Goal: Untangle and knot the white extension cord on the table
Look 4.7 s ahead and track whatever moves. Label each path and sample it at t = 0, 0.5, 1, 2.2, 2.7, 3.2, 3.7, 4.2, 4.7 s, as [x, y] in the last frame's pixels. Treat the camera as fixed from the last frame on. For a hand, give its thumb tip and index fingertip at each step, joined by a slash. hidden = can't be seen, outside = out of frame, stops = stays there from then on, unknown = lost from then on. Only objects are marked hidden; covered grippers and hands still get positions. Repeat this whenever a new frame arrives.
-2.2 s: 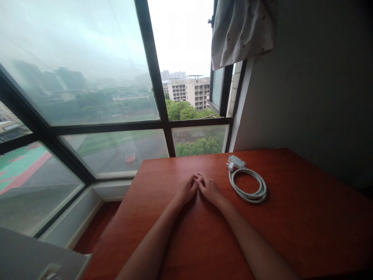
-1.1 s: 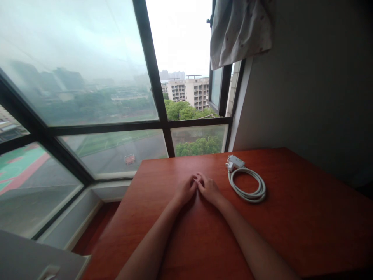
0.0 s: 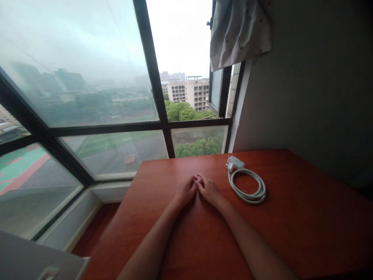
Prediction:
white extension cord with plug and socket block: [247, 182] [247, 182] [245, 182] [209, 185] [197, 184] [197, 187] stops
left hand: [196, 183]/[198, 181] [196, 183]/[198, 181] [197, 184]/[198, 181] [187, 173]/[186, 174] [159, 168]/[159, 169] unknown
right hand: [199, 184]/[196, 175] [199, 183]/[196, 174] [254, 174]/[256, 172] [226, 169]/[228, 172] [250, 165]/[252, 168] [246, 170]/[246, 171] [253, 175]/[252, 175] [250, 176]/[251, 173] [250, 176]/[250, 175]

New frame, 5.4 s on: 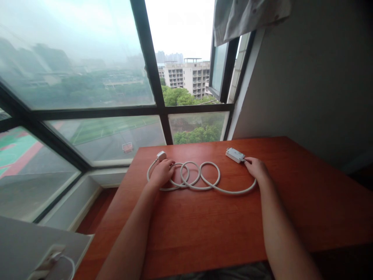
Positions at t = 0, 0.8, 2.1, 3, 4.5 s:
left hand: [175, 166]/[176, 165] [203, 175]/[199, 172] [199, 169]/[202, 166] [197, 171]/[196, 172] [187, 169]/[185, 171]
right hand: [245, 162]/[242, 159] [228, 165]/[224, 162] [220, 165]/[215, 164] [211, 170]/[205, 170] [203, 178]/[195, 164]

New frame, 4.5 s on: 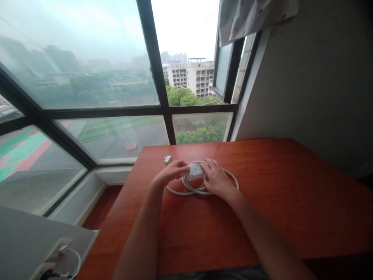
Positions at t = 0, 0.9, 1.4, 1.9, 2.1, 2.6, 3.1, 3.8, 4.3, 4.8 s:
left hand: [191, 168]/[188, 171] [184, 173]/[183, 174] [187, 168]/[186, 170] [193, 168]/[192, 171] [189, 168]/[189, 169] [188, 170]/[186, 169] [196, 167]/[203, 163] [187, 170]/[187, 171] [189, 168]/[189, 168] [173, 165]/[172, 166]
right hand: [206, 178]/[198, 164] [200, 177]/[193, 167] [195, 183]/[189, 171] [193, 182]/[191, 169] [193, 183]/[191, 169] [199, 179]/[195, 169] [197, 177]/[196, 167] [195, 178]/[192, 165] [191, 186]/[188, 166] [195, 190]/[191, 172]

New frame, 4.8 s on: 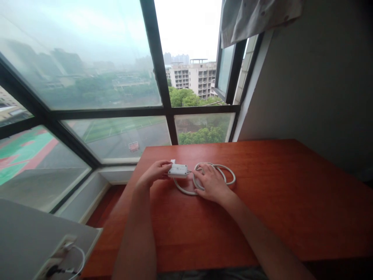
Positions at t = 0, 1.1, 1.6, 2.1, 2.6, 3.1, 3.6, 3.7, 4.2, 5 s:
white extension cord with plug and socket block: [200, 177] [215, 169] [232, 169] [235, 169] [225, 170] [225, 173] [221, 175] [217, 174] [216, 176] [218, 179]
left hand: [175, 165]/[174, 166] [181, 160]/[179, 161] [182, 167]/[184, 166] [138, 146]/[134, 143] [105, 157]/[105, 155] [113, 160]/[113, 155] [193, 168]/[195, 167] [201, 175]/[207, 175] [209, 185]/[217, 182] [208, 186]/[216, 188]
right hand: [197, 190]/[192, 172] [225, 154]/[221, 153] [255, 155]/[248, 155] [270, 151]/[269, 154] [269, 155]/[272, 157] [273, 160]/[284, 160] [245, 156]/[247, 149] [244, 156]/[246, 149] [242, 157]/[246, 151] [240, 158]/[244, 153]

